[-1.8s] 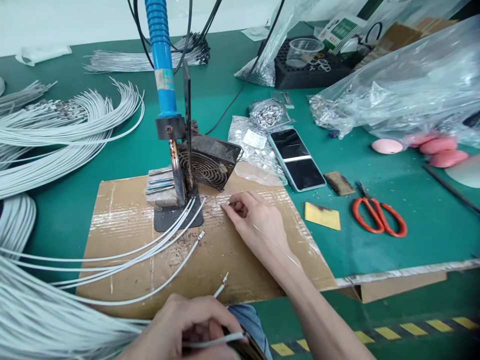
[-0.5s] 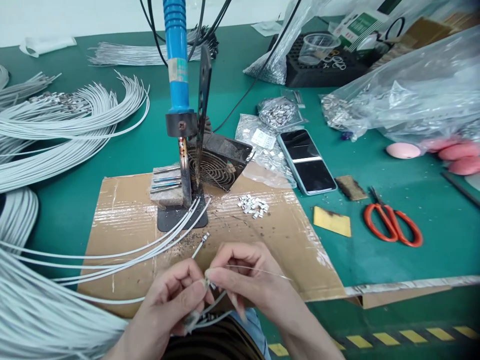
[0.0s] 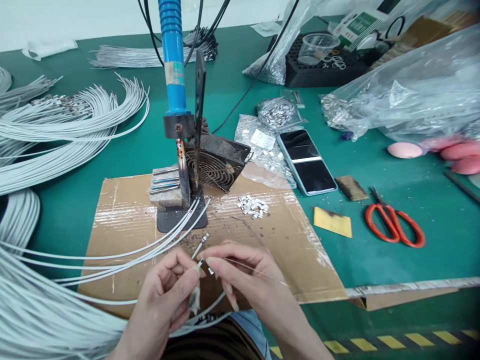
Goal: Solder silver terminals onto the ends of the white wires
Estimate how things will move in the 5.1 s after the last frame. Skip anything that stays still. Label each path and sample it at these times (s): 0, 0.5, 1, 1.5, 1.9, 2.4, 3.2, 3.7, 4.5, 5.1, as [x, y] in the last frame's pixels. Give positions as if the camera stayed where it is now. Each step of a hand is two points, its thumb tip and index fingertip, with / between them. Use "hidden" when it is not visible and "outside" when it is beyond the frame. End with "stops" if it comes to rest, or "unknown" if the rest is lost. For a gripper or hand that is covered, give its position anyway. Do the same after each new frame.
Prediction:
white wire: [191, 270] [193, 271] [186, 270] [190, 270] [187, 286] [186, 267] [180, 264] [183, 263] [179, 267] [177, 266]
small silver terminal: [211, 270] [207, 263] [207, 266] [204, 272] [201, 281] [201, 269] [225, 253] [197, 259] [197, 260] [221, 247]
thin solder wire: [253, 270] [260, 297] [253, 277] [250, 278] [259, 283] [240, 282] [278, 268] [248, 282] [249, 292] [268, 279]
left hand: [204, 261]/[193, 283] [213, 266]/[198, 288] [202, 262]/[188, 282] [203, 265]/[192, 286] [205, 275]/[188, 299] [201, 259]/[191, 284] [199, 253]/[185, 263] [200, 253]/[186, 263] stops
right hand: [205, 259]/[201, 262] [207, 261]/[194, 267] [204, 256]/[197, 260] [199, 265]/[196, 271] [193, 289]/[204, 293] [197, 260]/[195, 274] [224, 247]/[219, 252] [198, 262]/[194, 263] [203, 264]/[196, 266] [223, 246]/[223, 245]

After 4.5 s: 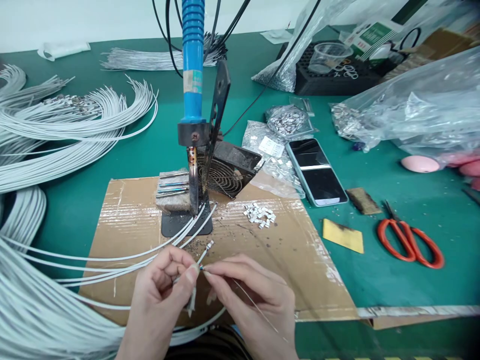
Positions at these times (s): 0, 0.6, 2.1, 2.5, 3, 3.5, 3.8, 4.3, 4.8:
white wire: [184, 276] [182, 274] [174, 255] [170, 243] [173, 234] stops
small silver terminal: [203, 269] [228, 257] [203, 240] [197, 226] [198, 221] stops
thin solder wire: [257, 308] [278, 294] [253, 276] [239, 264] [239, 254] stops
left hand: [210, 261]/[194, 275] [207, 262]/[194, 272] [193, 248]/[190, 253] [189, 233]/[185, 239] [190, 223]/[189, 228] [191, 220]/[189, 223] stops
right hand: [208, 273]/[202, 275] [230, 256]/[230, 255] [233, 241]/[233, 268] [211, 235]/[213, 250] [213, 227]/[215, 241] [214, 225]/[218, 243] [213, 226]/[217, 242] [212, 227]/[216, 241] [210, 226]/[214, 239]

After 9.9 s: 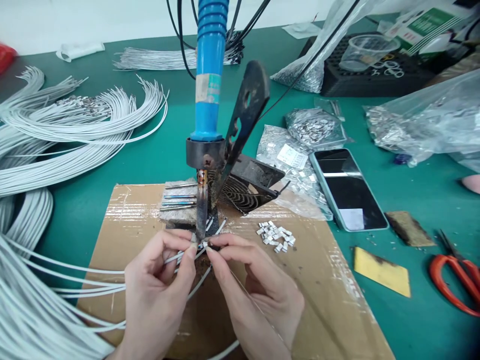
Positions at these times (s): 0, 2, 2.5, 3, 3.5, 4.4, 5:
white wire: [172, 259] [176, 285] [174, 277] [173, 262] [172, 259] [172, 260] [188, 300]
small silver terminal: [204, 244] [210, 269] [205, 259] [202, 245] [202, 243] [202, 244] [227, 280]
thin solder wire: [247, 294] hidden [252, 313] [255, 302] [254, 299] [254, 299] [321, 287]
left hand: [193, 249]/[196, 255] [196, 268]/[199, 279] [191, 264]/[196, 273] [194, 250]/[194, 260] [192, 248]/[196, 258] [192, 247]/[194, 256] [207, 283]/[212, 295]
right hand: [213, 251]/[211, 263] [336, 286]/[323, 268] [235, 270]/[234, 291] [222, 259]/[226, 277] [222, 257]/[227, 277] [223, 256]/[228, 276] [356, 273]/[288, 254]

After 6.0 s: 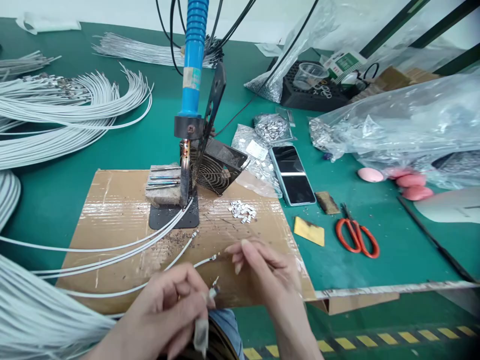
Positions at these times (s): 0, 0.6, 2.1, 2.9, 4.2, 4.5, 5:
red-handled scissors: [354, 232] [354, 232] [345, 256] [218, 304] [391, 246] stops
white wire: [191, 298] [188, 283] [171, 274] [173, 279] [169, 271] [174, 273] [179, 277]
thin solder wire: [266, 262] [234, 272] hidden [262, 335] hidden [236, 295] [235, 298]
left hand: [218, 293]/[209, 318] [205, 272]/[194, 298] [182, 262]/[187, 274] [183, 271]/[188, 279] [183, 261]/[183, 281] [189, 265]/[177, 282] [190, 268]/[179, 287]
right hand: [240, 240]/[228, 253] [201, 271]/[207, 281] [309, 255]/[309, 267] [209, 291]/[234, 308] unknown

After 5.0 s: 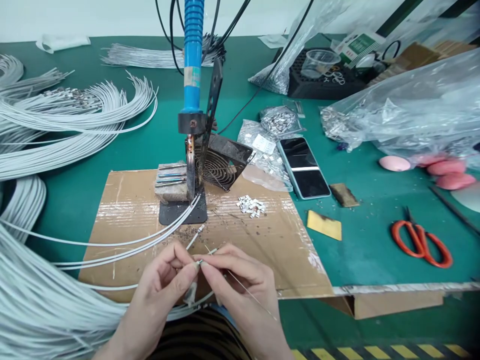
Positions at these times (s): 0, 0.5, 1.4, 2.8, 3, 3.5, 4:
white wire: [189, 267] [188, 282] [190, 267] [181, 270] [184, 270] [173, 242] [172, 253]
thin solder wire: [244, 287] [251, 284] [251, 287] [241, 272] [237, 285] [311, 255] [280, 259]
left hand: [198, 259]/[189, 278] [204, 272]/[194, 294] [200, 256]/[194, 280] [210, 258]/[195, 266] [212, 261]/[198, 266] [196, 237]/[183, 242] [198, 245]/[189, 246]
right hand: [200, 264]/[192, 261] [203, 279]/[198, 284] [203, 261]/[199, 274] [211, 247]/[212, 271] [206, 254]/[208, 278] [261, 213]/[259, 212] [235, 227]/[242, 232]

